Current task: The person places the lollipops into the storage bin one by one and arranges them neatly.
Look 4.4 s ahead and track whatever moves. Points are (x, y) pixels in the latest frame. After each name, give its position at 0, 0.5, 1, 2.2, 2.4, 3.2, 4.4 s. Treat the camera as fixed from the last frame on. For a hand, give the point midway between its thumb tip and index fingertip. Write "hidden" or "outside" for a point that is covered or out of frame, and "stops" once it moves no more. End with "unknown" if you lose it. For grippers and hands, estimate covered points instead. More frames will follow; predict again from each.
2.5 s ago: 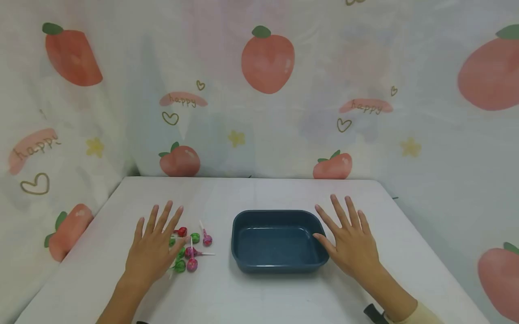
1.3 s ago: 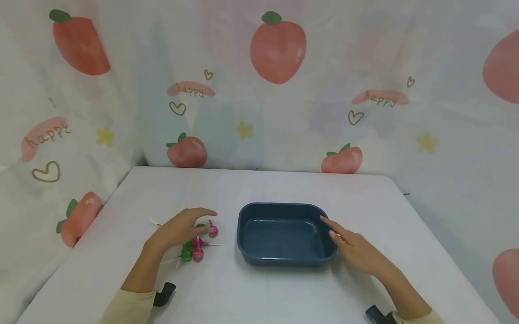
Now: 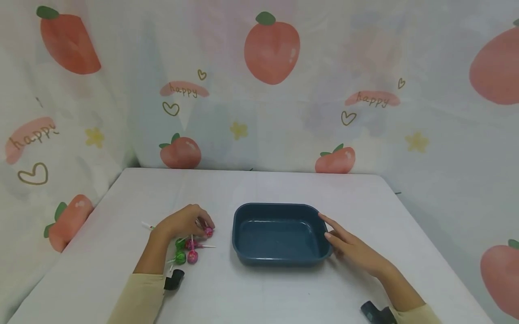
pink lollipop: (208, 231) (208, 230) (215, 214) (257, 209) (266, 211) (296, 219) (301, 222)
left hand: (220, 232) (220, 230) (228, 215) (269, 211) (278, 213) (308, 220) (310, 220)

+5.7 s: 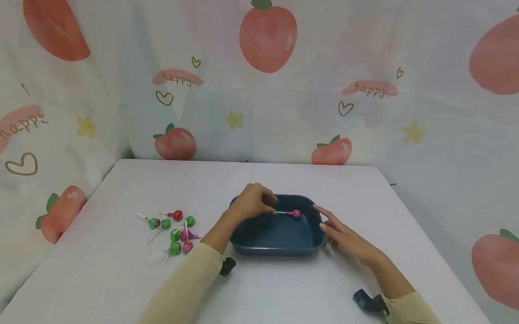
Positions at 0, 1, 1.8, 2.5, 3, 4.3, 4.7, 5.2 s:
red lollipop: (177, 215) (177, 215) (177, 215) (177, 215) (178, 215) (180, 211) (184, 204) (198, 198)
left hand: (286, 207) (233, 201) (196, 203) (186, 210) (188, 213) (192, 212) (196, 206) (211, 199)

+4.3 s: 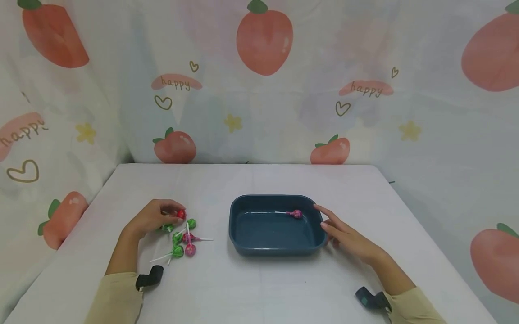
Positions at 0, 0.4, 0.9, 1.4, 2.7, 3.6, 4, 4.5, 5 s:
red lollipop: (181, 213) (185, 207) (199, 201) (218, 198) (267, 204) (298, 217) (300, 219) stops
left hand: (193, 215) (197, 208) (211, 201) (231, 199) (278, 205) (309, 218) (310, 222) (307, 221) (305, 220)

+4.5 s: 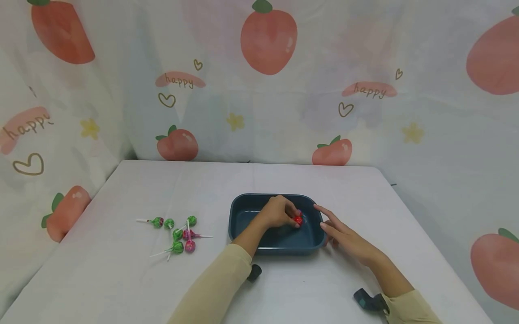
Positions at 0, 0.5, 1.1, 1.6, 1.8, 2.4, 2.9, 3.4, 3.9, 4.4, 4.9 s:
left hand: (308, 221) (306, 220) (303, 219) (301, 212) (298, 212) (276, 213) (256, 211) (219, 208) (207, 216) (198, 220) (200, 222)

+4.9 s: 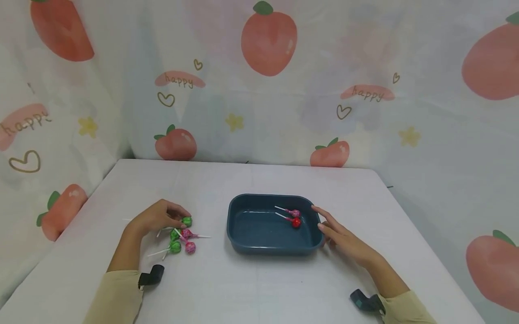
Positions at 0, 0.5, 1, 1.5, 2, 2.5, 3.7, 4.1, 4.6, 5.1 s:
green lollipop: (187, 221) (187, 222) (189, 218) (195, 207) (213, 201) (228, 199) (263, 209) (271, 212) (283, 217) (288, 222)
left hand: (198, 222) (198, 223) (200, 219) (205, 208) (224, 202) (239, 201) (273, 209) (281, 213) (292, 218) (297, 223)

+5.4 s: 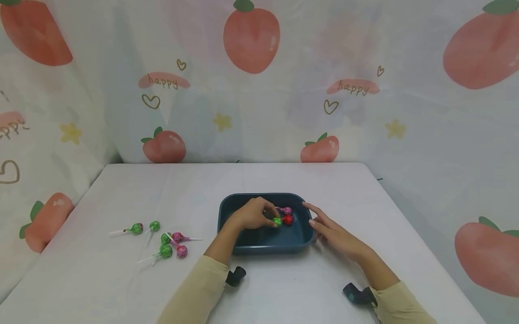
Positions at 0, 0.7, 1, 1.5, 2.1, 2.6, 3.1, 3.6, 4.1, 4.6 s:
green lollipop: (277, 221) (284, 226) stops
left hand: (287, 222) (294, 226) (294, 227) (292, 227) (293, 226) (292, 225) (287, 225) (272, 221) (262, 218) (249, 212)

